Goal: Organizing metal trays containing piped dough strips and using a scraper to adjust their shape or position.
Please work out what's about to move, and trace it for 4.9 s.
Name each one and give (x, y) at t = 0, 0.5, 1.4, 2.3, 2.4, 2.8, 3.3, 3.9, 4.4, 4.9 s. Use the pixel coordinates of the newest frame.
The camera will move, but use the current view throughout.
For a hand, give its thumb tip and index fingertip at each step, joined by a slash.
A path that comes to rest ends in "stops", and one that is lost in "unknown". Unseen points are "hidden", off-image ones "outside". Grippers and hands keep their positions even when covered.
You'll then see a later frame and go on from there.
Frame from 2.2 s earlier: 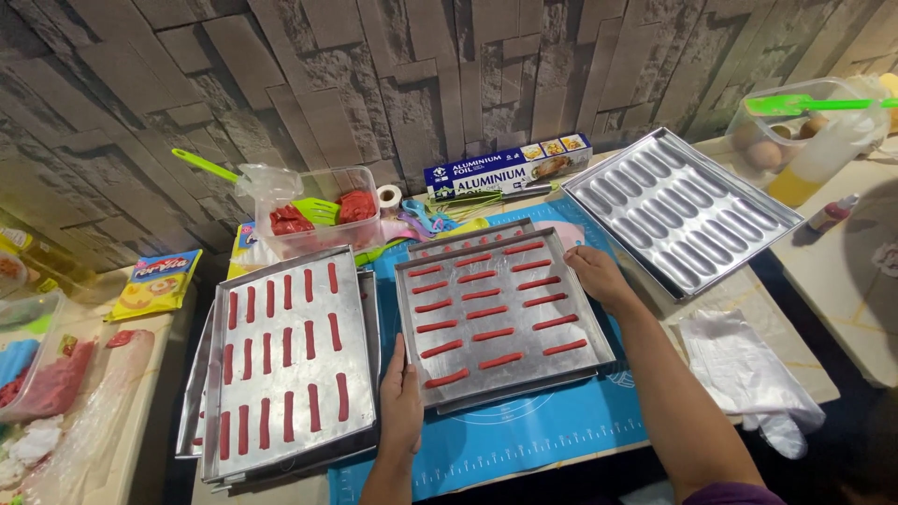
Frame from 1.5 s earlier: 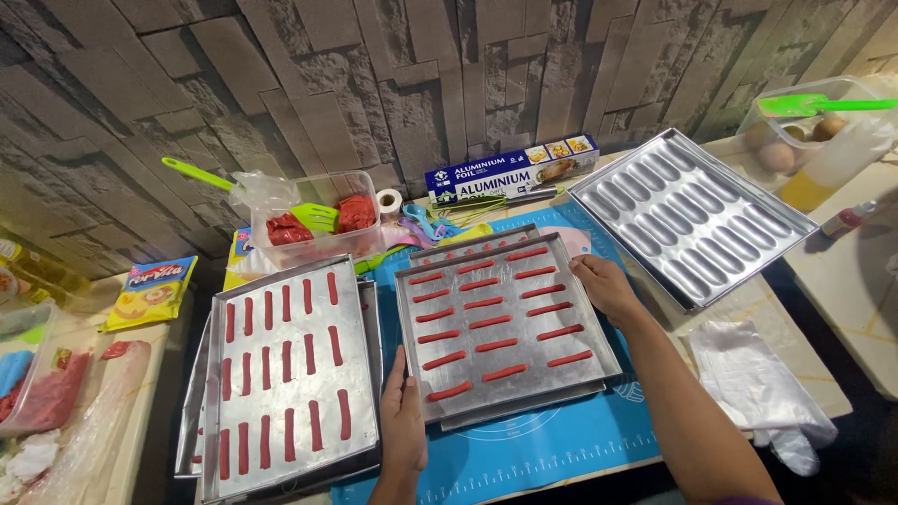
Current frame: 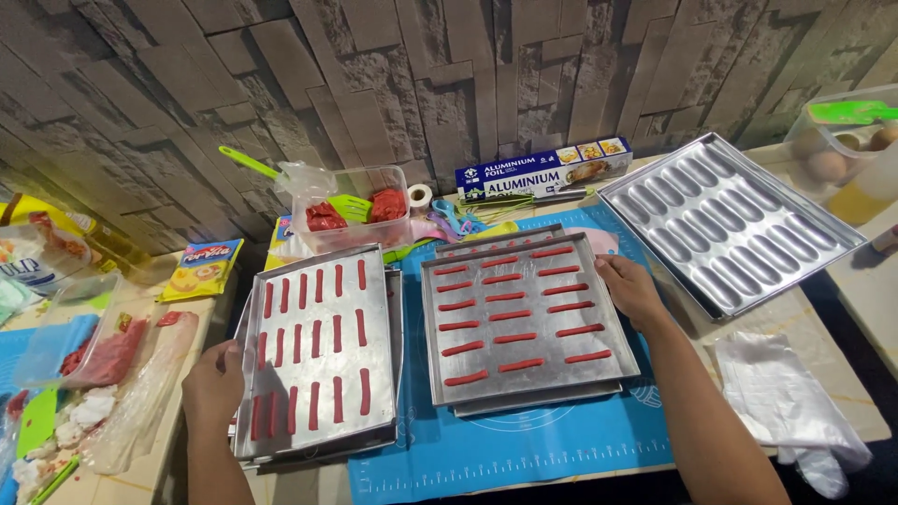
metal tray with red dough strips: (522, 313) (520, 316) (521, 316) (610, 319) stops
metal tray with red dough strips: (316, 348) (316, 349) (340, 333) (516, 313) stops
left hand: (229, 347)/(233, 346) (246, 342)/(238, 349) (257, 329)/(258, 337) (433, 301)/(435, 303) (435, 301)/(438, 303) (439, 312)/(435, 301) (442, 338)/(429, 315) (453, 344)/(437, 316) stops

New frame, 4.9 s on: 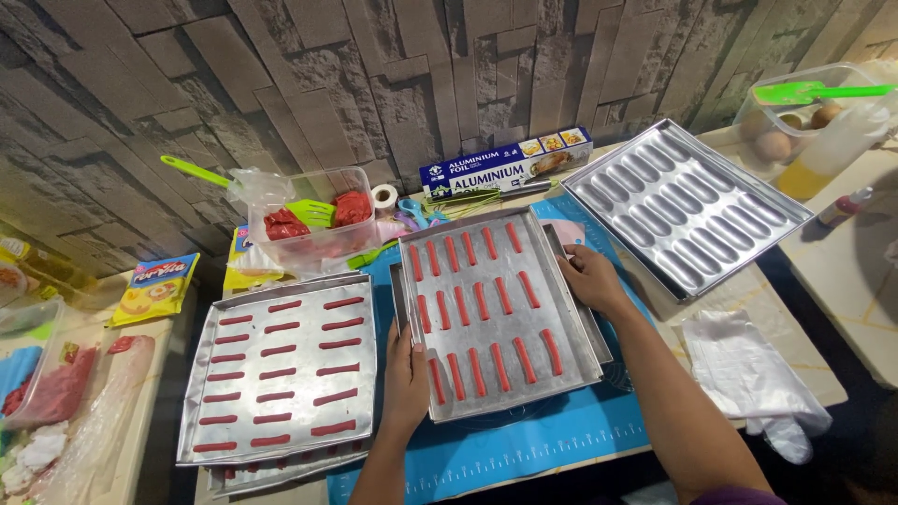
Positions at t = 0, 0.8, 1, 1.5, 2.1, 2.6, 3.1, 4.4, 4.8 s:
metal tray with red dough strips: (491, 309) (493, 308) (491, 310) (488, 312) (486, 307) (489, 311) (528, 398) stops
metal tray with red dough strips: (279, 369) (279, 369) (279, 369) (279, 369) (279, 369) (279, 369) (279, 369) (276, 369) (268, 344)
left hand: (423, 346)/(411, 321) (421, 345)/(409, 321) (422, 345)/(410, 321) (420, 344)/(409, 320) (420, 341)/(407, 318) (419, 344)/(402, 316) (327, 353)/(310, 321) (178, 375)/(188, 376) (168, 363)/(180, 360)
right hand: (558, 257)/(560, 250) (557, 257)/(560, 251) (557, 257)/(562, 250) (558, 253)/(557, 252) (561, 252)/(561, 242) (567, 252)/(562, 243) stops

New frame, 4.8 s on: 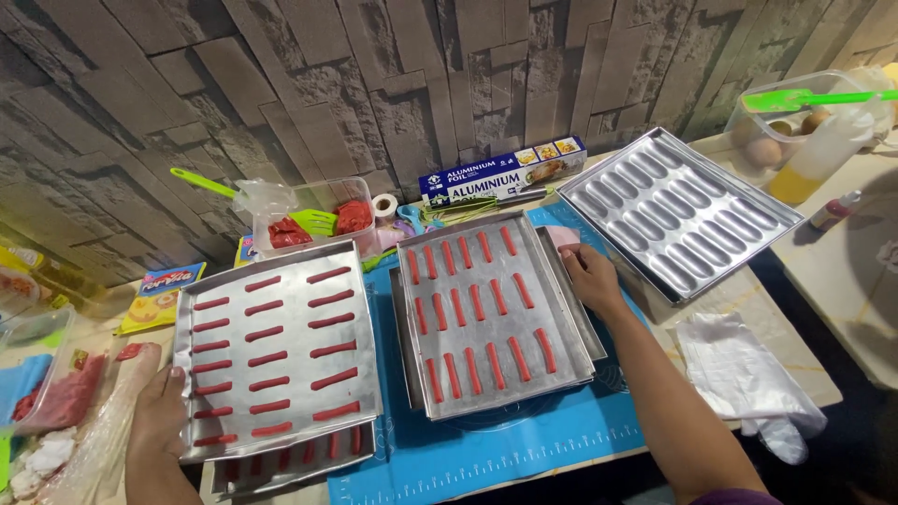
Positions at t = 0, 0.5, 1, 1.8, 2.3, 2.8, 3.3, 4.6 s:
metal tray with red dough strips: (272, 349) (404, 299) (484, 310) (485, 312) stops
left hand: (175, 367)/(186, 365) (300, 326)/(300, 321) (385, 327)/(384, 318) (398, 325)/(393, 314) (398, 326)/(395, 314) (395, 327)/(394, 313) (395, 328)/(393, 315) (379, 325)/(385, 304)
right hand: (567, 251)/(560, 251) (579, 240)/(569, 246) (590, 233)/(568, 240) (577, 233)/(562, 240) (576, 233)/(562, 239) (575, 235)/(562, 240) (572, 238)/(564, 240) (586, 232)/(559, 241)

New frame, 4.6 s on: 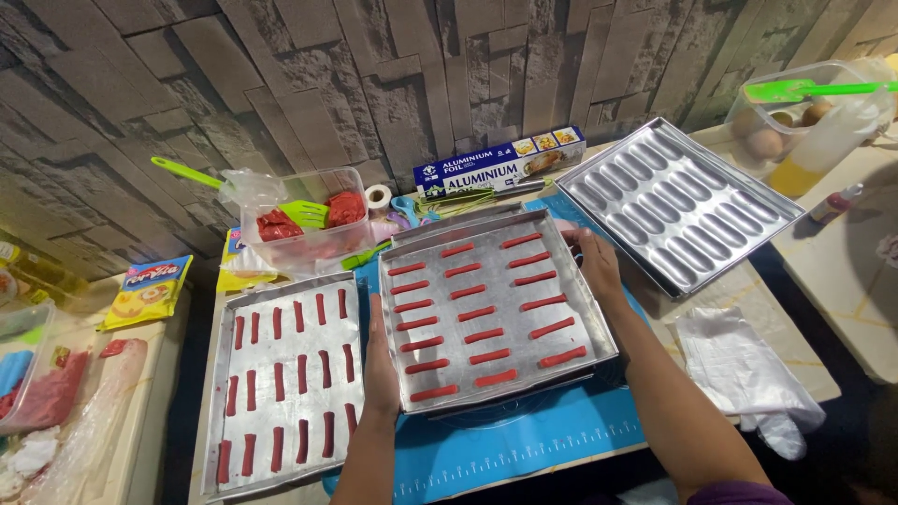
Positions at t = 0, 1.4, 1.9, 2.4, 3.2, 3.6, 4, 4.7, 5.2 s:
left hand: (372, 321)/(378, 299) (409, 316)/(383, 289) (387, 317)/(376, 291) (378, 321)/(372, 296) (374, 320)/(372, 296) (375, 319)/(373, 296) (359, 325)/(373, 303) (361, 320)/(368, 305) (375, 319)/(390, 305)
right hand: (584, 225)/(556, 234) (561, 231)/(561, 247) (576, 227)/(557, 236) (561, 241)/(561, 237) (565, 247)/(557, 244) (563, 248)/(555, 250) (563, 241)/(556, 258) (563, 235)/(555, 247) (565, 236)/(551, 244)

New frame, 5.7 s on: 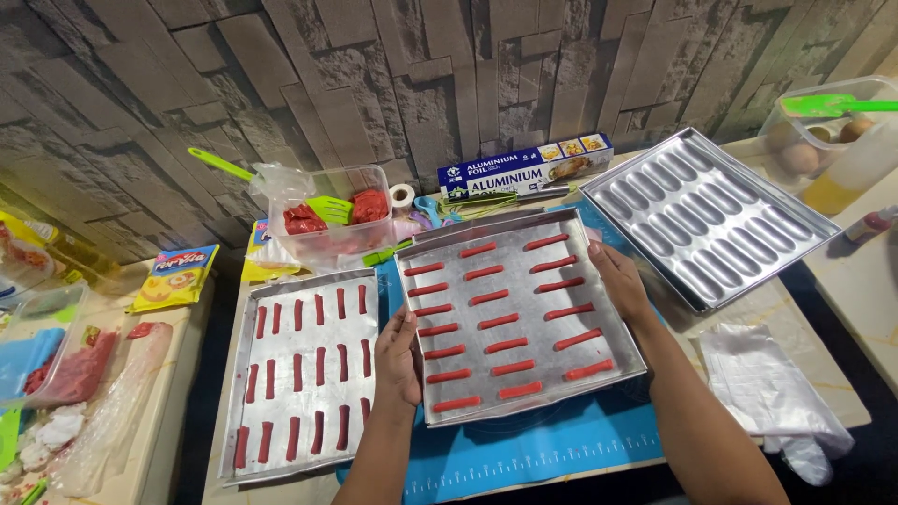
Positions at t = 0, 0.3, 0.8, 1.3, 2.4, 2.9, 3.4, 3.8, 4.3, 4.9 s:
left hand: (408, 314)/(413, 304) (401, 318)/(407, 306) (410, 314)/(399, 300) (417, 321)/(393, 291) (391, 317)/(389, 293) (402, 325)/(400, 303) (405, 322)/(402, 300) (405, 324)/(403, 302) (406, 322)/(404, 302) (374, 329)/(361, 296)
right hand: (587, 243)/(567, 250) (588, 245)/(571, 252) (601, 240)/(584, 244) (587, 249)/(585, 247) (586, 250)/(587, 248) (585, 245)/(588, 243) (585, 249)/(584, 245) (588, 251)/(587, 243) (588, 250)/(587, 244) (613, 240)/(596, 243)

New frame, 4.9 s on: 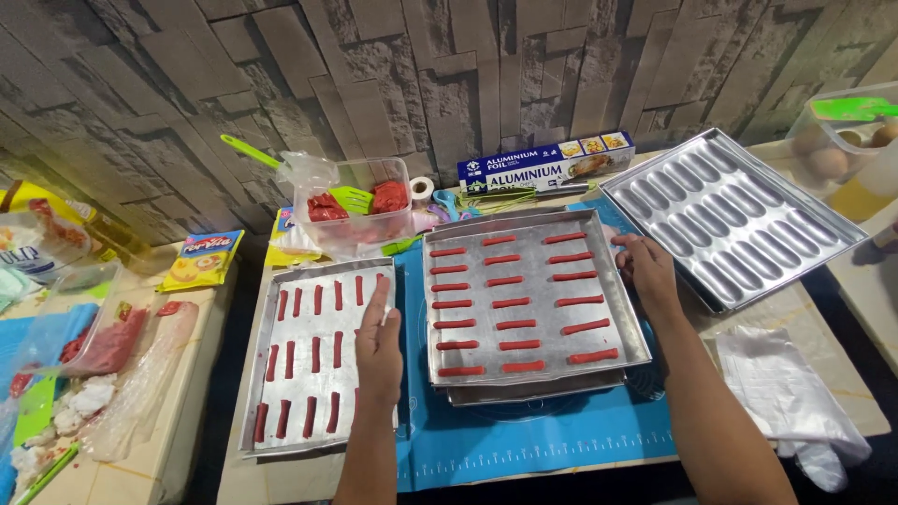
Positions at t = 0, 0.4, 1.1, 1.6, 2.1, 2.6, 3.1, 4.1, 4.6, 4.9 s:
metal tray with red dough strips: (321, 356) (321, 356) (321, 360) (286, 362) (442, 304) (521, 295) (532, 299) stops
left hand: (393, 312)/(381, 281) (263, 339)/(243, 328) (238, 375)/(242, 379) (190, 402)/(191, 393) (345, 327)/(346, 305) (437, 315)/(431, 287) (429, 307)/(426, 275) (437, 241)/(427, 204) (437, 218)/(445, 204) (435, 220)/(448, 211)
right hand: (631, 237)/(613, 240) (626, 237)/(608, 246) (619, 241)/(606, 252) (619, 240)/(605, 250) (621, 239)/(605, 249) (626, 237)/(608, 240) (624, 238)/(608, 242) (618, 235)/(605, 241) stops

